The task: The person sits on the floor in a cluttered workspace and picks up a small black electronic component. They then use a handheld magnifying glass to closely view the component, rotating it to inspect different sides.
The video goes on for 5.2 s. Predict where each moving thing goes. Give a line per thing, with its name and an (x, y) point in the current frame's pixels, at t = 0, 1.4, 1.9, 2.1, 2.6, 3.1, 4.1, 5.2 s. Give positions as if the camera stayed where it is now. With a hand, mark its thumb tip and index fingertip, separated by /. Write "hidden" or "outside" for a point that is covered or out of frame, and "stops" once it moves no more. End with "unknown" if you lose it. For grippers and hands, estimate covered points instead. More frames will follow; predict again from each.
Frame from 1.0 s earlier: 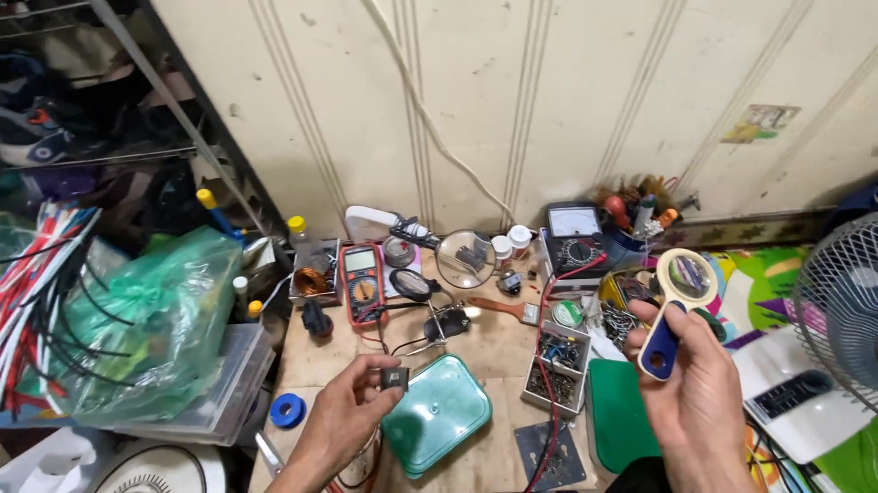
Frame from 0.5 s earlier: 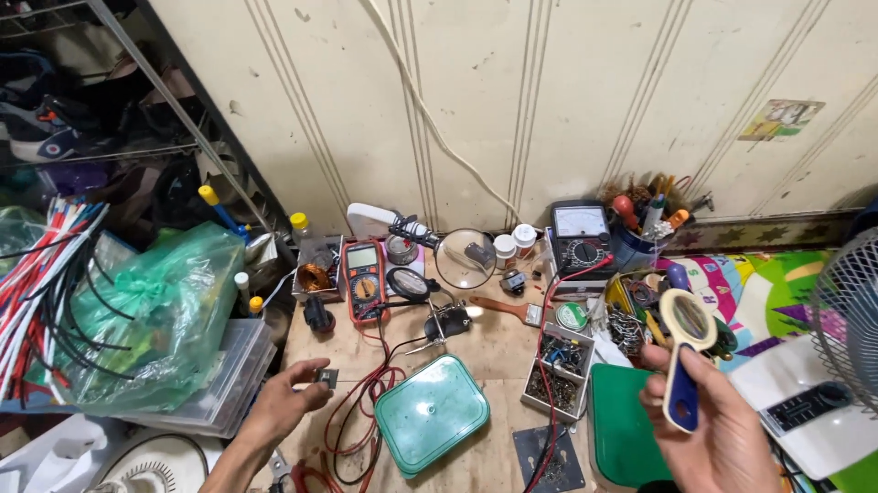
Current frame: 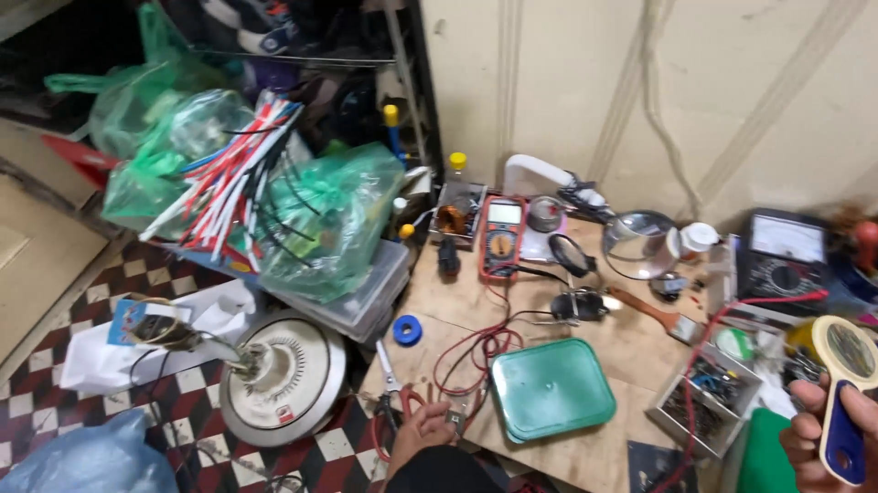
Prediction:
cream and blue handheld magnifying glass: (848, 390) (787, 386) (763, 375) (752, 371) (723, 358) (659, 321) (620, 311) (782, 277)
chunky black capacitor block: (449, 257) (449, 257) (449, 257) (448, 258) (447, 255) (504, 316) (665, 330) (660, 330)
left hand: (452, 423)/(449, 407) (458, 211)/(462, 221) (456, 265)/(436, 261) (466, 265)/(430, 255) (457, 263)/(445, 259) (516, 334)/(512, 304) (682, 346)/(668, 319) (587, 205)/(585, 168)
right hand: (842, 386)/(807, 383) (789, 401)/(759, 393) unknown

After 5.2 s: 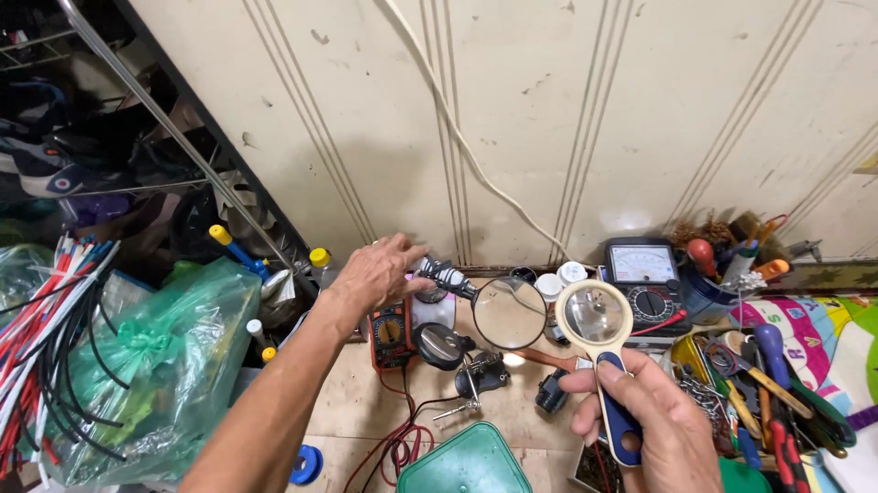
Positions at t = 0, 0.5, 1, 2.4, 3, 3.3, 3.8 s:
cream and blue handheld magnifying glass: (606, 359) (593, 354) (620, 357) (685, 377) (683, 370) (674, 371) (662, 363)
white desk lamp with attached magnifier: (444, 275) (453, 266) (456, 237) stops
black helping-hands soldering stand: (469, 367) (469, 367) (469, 367) (471, 367) (478, 327) (481, 299) (481, 292)
left hand: (436, 291)/(431, 248) (439, 278)/(420, 246) (444, 250)/(414, 241) (479, 406)/(467, 377) (487, 331)/(490, 340) (486, 301)/(490, 303) (476, 359)/(480, 363)
right hand: (605, 365)/(592, 362) (591, 357)/(582, 359) (617, 363)/(606, 363) (686, 381)/(678, 380) (690, 374)/(676, 379) (680, 375)/(633, 387) (661, 368)/(649, 371)

